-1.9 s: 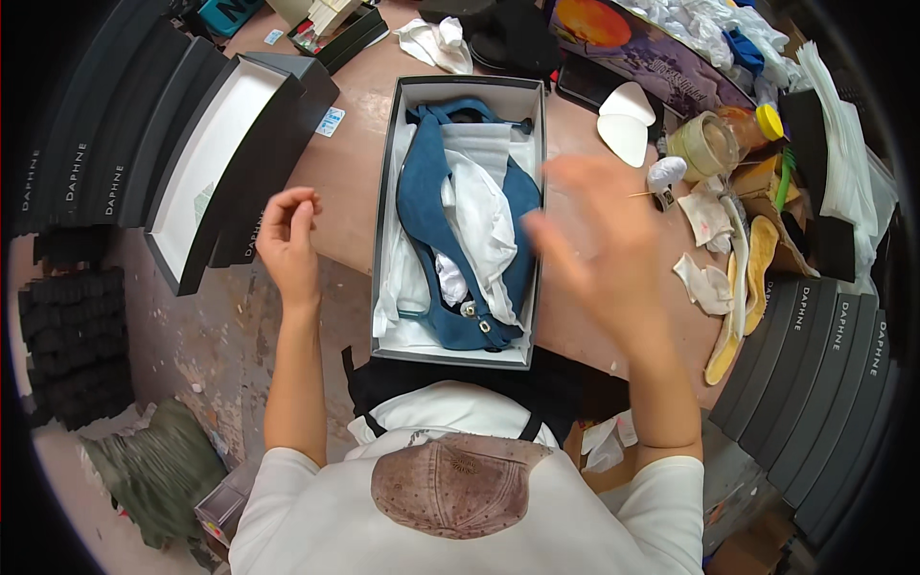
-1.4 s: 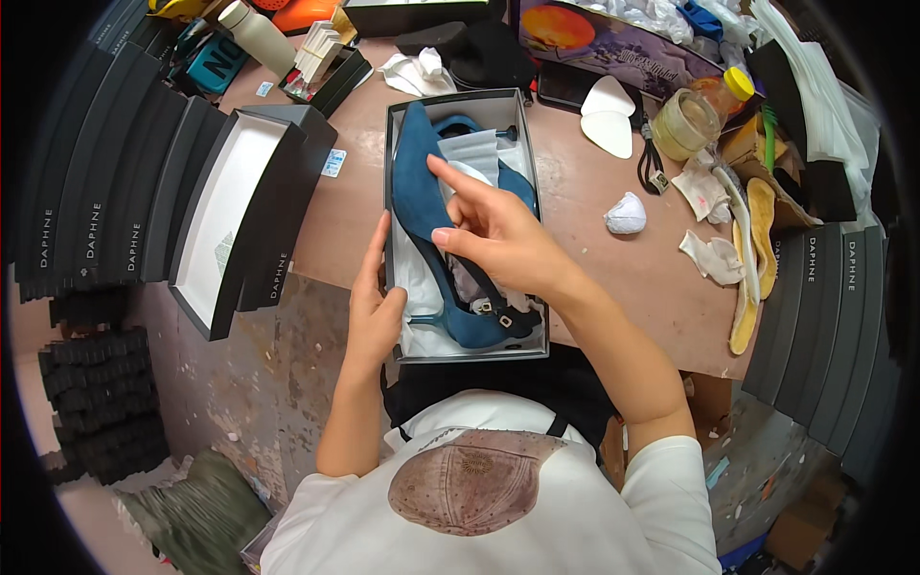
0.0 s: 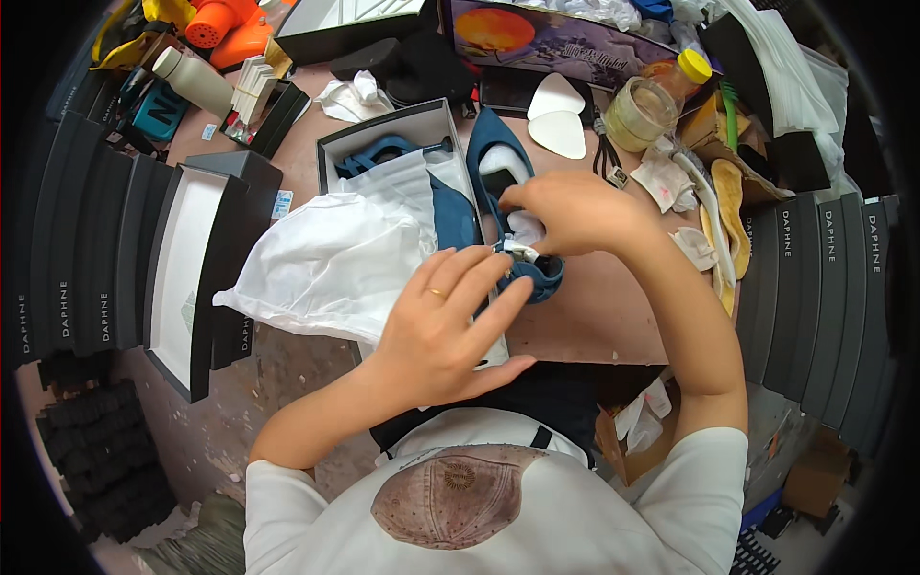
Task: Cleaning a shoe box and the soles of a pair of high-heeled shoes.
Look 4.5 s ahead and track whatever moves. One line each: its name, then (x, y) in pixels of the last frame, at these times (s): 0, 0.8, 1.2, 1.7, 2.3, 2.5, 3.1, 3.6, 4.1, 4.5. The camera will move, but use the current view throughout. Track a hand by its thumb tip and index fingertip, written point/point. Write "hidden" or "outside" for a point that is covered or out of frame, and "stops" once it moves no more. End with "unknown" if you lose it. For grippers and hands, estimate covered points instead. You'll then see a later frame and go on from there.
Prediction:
teal high-heeled shoe: (509, 198) (508, 205) (508, 205) (508, 205) (508, 205) (508, 205) (508, 205) (497, 206) (517, 242) (516, 242)
teal high-heeled shoe: (446, 208) (446, 208) (446, 226) (529, 139) (734, 134) (693, 160) (391, 393) (346, 357) (301, 317) (301, 317)
open dark shoe box: (410, 230) (410, 230) (410, 230) (410, 230) (410, 230) (410, 230) (410, 230) (379, 232) (350, 224) (350, 224)
white fabric dust bag: (331, 266) (331, 266) (366, 346) (370, 321) (308, 303) (282, 316) (388, 285) (325, 240) (306, 206) (248, 187)
translucent white foam sheet: (391, 184) (391, 184) (391, 184) (391, 184) (362, 224) (394, 195) stops
crumpled white paper ball: (526, 226) (566, 144) (584, 104) stops
white toe-shaper insert: (502, 162) (542, 134) (587, 163) (628, 194) stops
white toe-shaper insert: hidden hidden hidden (524, 183) (615, 93) (640, 69) hidden hidden hidden (321, 190)
left hand: (513, 344)/(514, 277) (456, 299)/(459, 236) (385, 333)/(396, 297) (417, 288)/(396, 218) (300, 231)/(309, 211) (228, 214)/(223, 178) (373, 256)/(364, 198) (374, 367)/(385, 326) (329, 308)/(287, 255) (231, 202)/(227, 178)
right hand: (528, 237)/(516, 210) (540, 123)/(540, 99) (406, 158)/(414, 134) (627, 95)/(630, 18) (829, 238)/(817, 212) (792, 251)/(801, 210) (434, 390)/(418, 363) (508, 307)/(526, 262) (556, 324)/(571, 276) (291, 365)/(270, 313)

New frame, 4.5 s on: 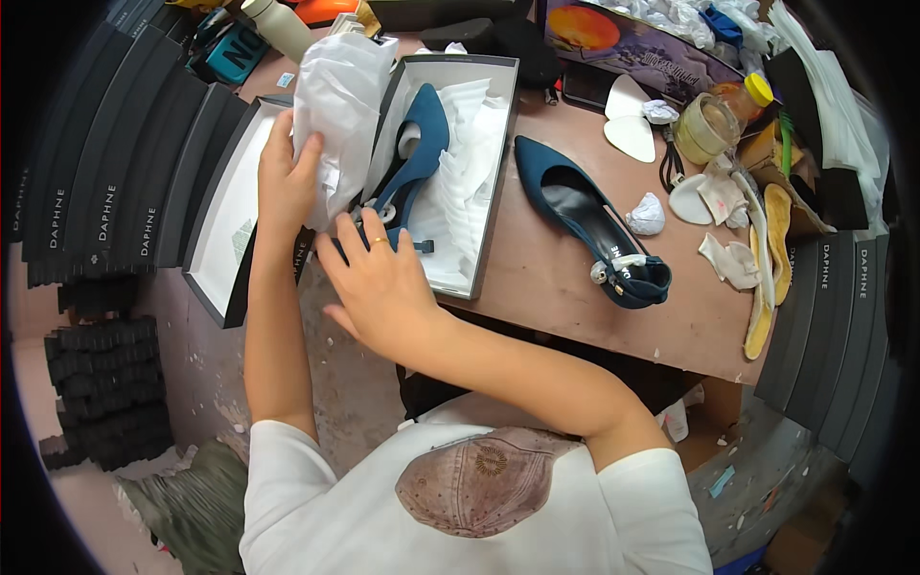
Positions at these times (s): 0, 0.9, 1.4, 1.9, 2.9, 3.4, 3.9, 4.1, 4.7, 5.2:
teal high-heeled shoe: (586, 223) (586, 223) (625, 173) (644, 209) (644, 209) (644, 209) (644, 209) (644, 209) (646, 221) (671, 289)
teal high-heeled shoe: (407, 170) (743, 265) (726, 289) (556, 242) (564, 237) (556, 228) (555, 328) (550, 365) (526, 398) (517, 391)
white fabric dust bag: (339, 122) (408, 158) stops
white toe-shaper insert: (410, 139) (734, 204) (698, 204) (660, 151) stops
left hand: (319, 132)/(318, 111) (592, 295)/(546, 221) (639, 262)/(617, 221) (579, 337)/(540, 273) (584, 344)/(591, 289) (555, 314)/(519, 254) (496, 337)/(546, 289) (472, 359)/(549, 335) (470, 383)/(544, 359) (484, 379)/(517, 356)
right hand: (345, 301)/(339, 241) (749, 366)/(770, 379) (738, 446)/(761, 445) (573, 330)/(604, 292) (568, 217)/(570, 217) (681, 165)/(684, 100) (652, 356)/(704, 258) (665, 353)/(714, 262) (642, 267)/(679, 227) (755, 411)/(763, 326)

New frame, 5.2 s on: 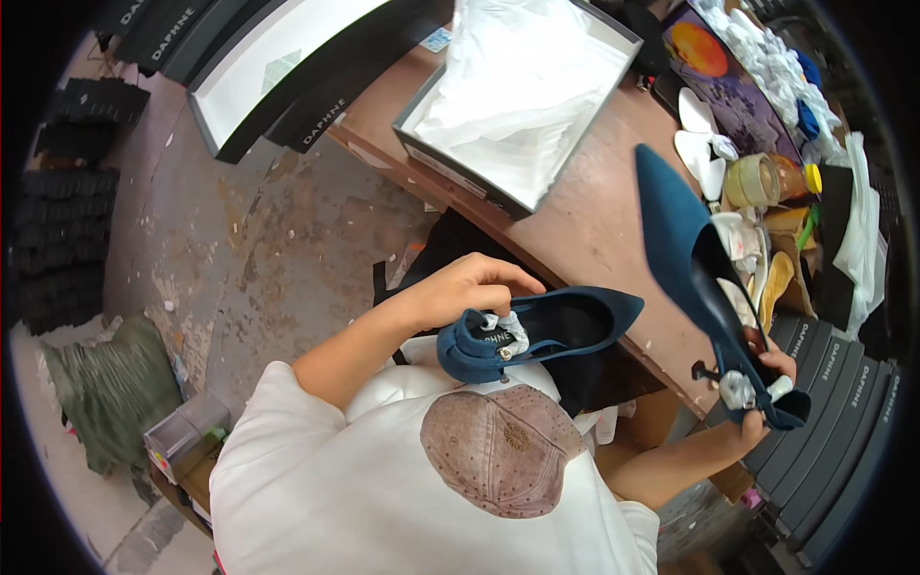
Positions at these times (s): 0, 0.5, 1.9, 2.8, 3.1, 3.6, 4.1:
teal high-heeled shoe: (707, 287) (671, 350) (643, 284) (649, 272) (642, 267) stops
teal high-heeled shoe: (535, 331) (473, 335) (604, 247) (595, 227) (622, 232) stops
yellow and white fleece insole: (778, 283) (778, 283) (778, 283) (778, 283) (778, 283) (775, 293) (743, 323)
left hand: (505, 306)/(539, 296) (475, 298)/(509, 286) (555, 279)/(584, 304) (552, 265)/(567, 222) (544, 304)/(590, 221) (582, 331)/(626, 265) (739, 277)/(744, 216)
right hand: (748, 419)/(764, 353) (749, 444)/(733, 372) (636, 370)/(611, 331) (624, 350)/(593, 321) (599, 347)/(552, 354) (766, 318)/(771, 317) (742, 376)/(724, 328)

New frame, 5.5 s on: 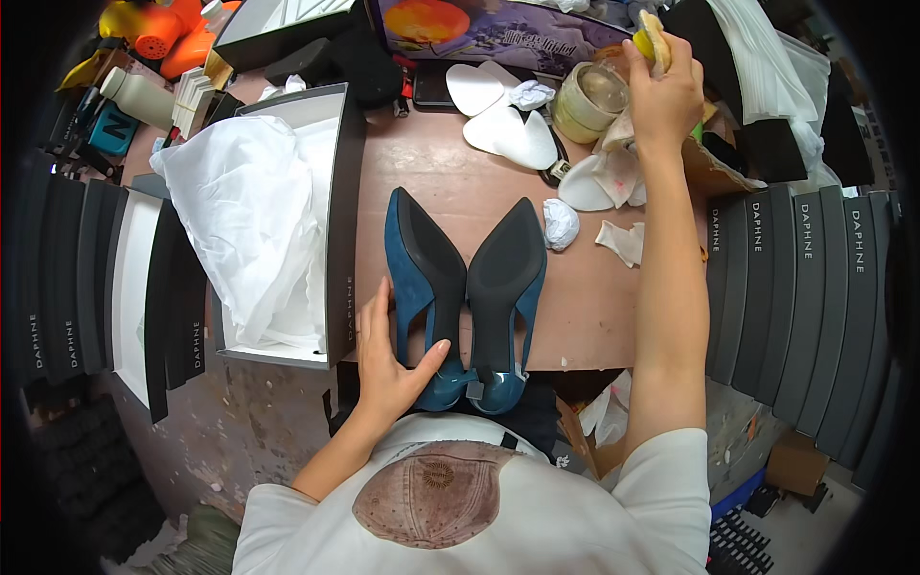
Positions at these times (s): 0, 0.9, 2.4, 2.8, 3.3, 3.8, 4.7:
teal high-heeled shoe: (503, 302) (499, 305) (507, 352) (505, 347) (511, 355) (515, 351) (519, 352)
yellow and white fleece insole: (657, 50) (715, 52) (547, 350) (540, 354) (573, 280) (588, 290) (578, 347)
left hand: (444, 344)/(383, 280) (460, 405)/(455, 370) (486, 444)/(480, 392) (484, 438)/(477, 389) (494, 438)/(483, 390) (497, 439)/(484, 386) (501, 435)/(488, 383)
right hand: (630, 44)/(662, 42) (678, 37)/(715, 42) (554, 364)/(550, 337) (554, 360)/(549, 334) (564, 304)/(564, 297) (576, 301)/(574, 287) (555, 373)/(567, 343)

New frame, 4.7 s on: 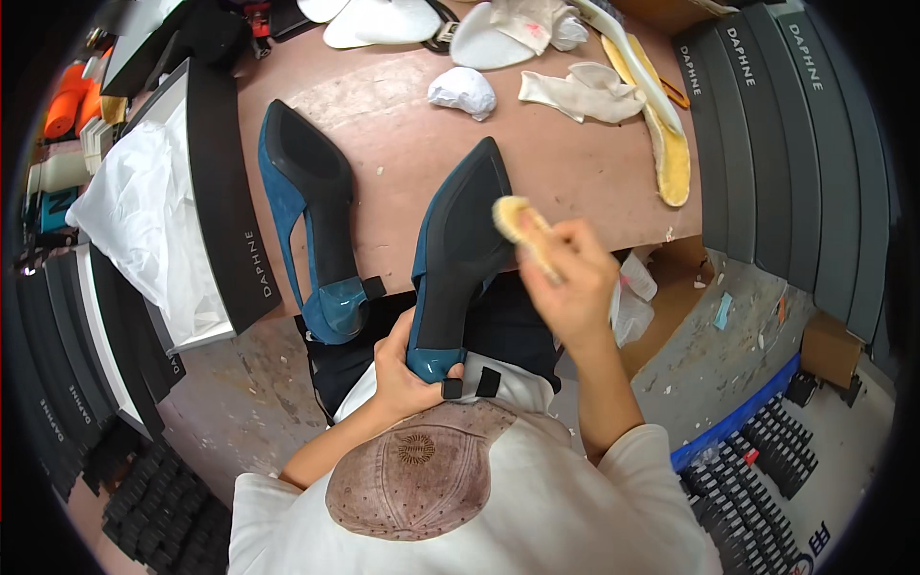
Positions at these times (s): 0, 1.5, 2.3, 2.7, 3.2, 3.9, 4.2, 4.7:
teal high-heeled shoe: (457, 259) (546, 159) stops
teal high-heeled shoe: (312, 218) (320, 282) (338, 322) (330, 332) (334, 333) (342, 316) stops
yellow and white fleece insole: (529, 237) (698, 195) (378, 397) (341, 305) (379, 219) (404, 234) (367, 247) (387, 228)
left hand: (465, 364)/(438, 304) (336, 350)/(358, 295) (312, 359)/(353, 339) (315, 357)/(354, 351) (315, 368)/(351, 359) (326, 362)/(361, 354) (317, 357)/(356, 355) (307, 349)/(353, 344)
right hand: (510, 276)/(510, 234) (687, 174)/(682, 182) (377, 398)/(335, 375) (338, 331)/(303, 306) (355, 281)/(339, 258) (375, 283)/(360, 253) (355, 283)/(335, 254) (364, 287)/(331, 254)

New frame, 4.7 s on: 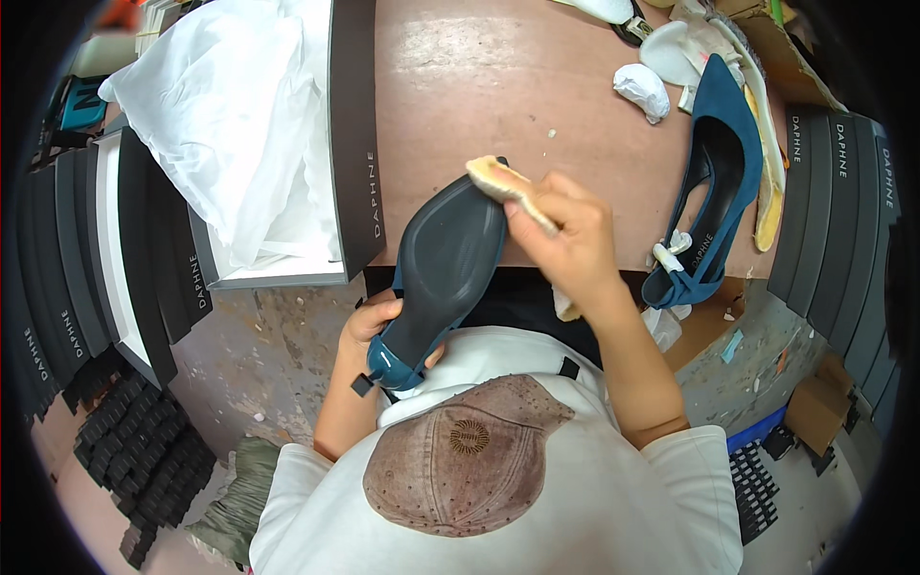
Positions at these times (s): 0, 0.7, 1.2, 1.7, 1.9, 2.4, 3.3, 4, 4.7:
teal high-heeled shoe: (712, 187) (712, 187) (712, 187) (712, 187) (712, 187) (712, 187) (723, 221) (620, 186) (572, 146)
teal high-heeled shoe: (440, 276) (446, 285) (455, 271) (461, 272) (464, 266) (491, 251) (526, 141) (476, 161) (478, 147)
yellow and white fleece insole: (513, 193) (459, 253) (555, 243) (601, 253) (815, 282) (781, 167) stops
left hand: (388, 306)/(440, 308) (410, 314)/(450, 315) (432, 311)/(459, 302) (434, 306)/(471, 305) (430, 301)/(478, 283) (479, 316)/(511, 231) (481, 222)/(469, 156) (465, 230)/(435, 157) (451, 207)/(413, 152)
right hand: (497, 252)/(478, 206) (483, 271)/(472, 218) (531, 280)/(527, 223) (594, 290)/(594, 244) (825, 268)/(826, 241) (730, 226)/(754, 197) (758, 278)/(738, 197) (669, 240)/(655, 159) (670, 141)/(662, 121)

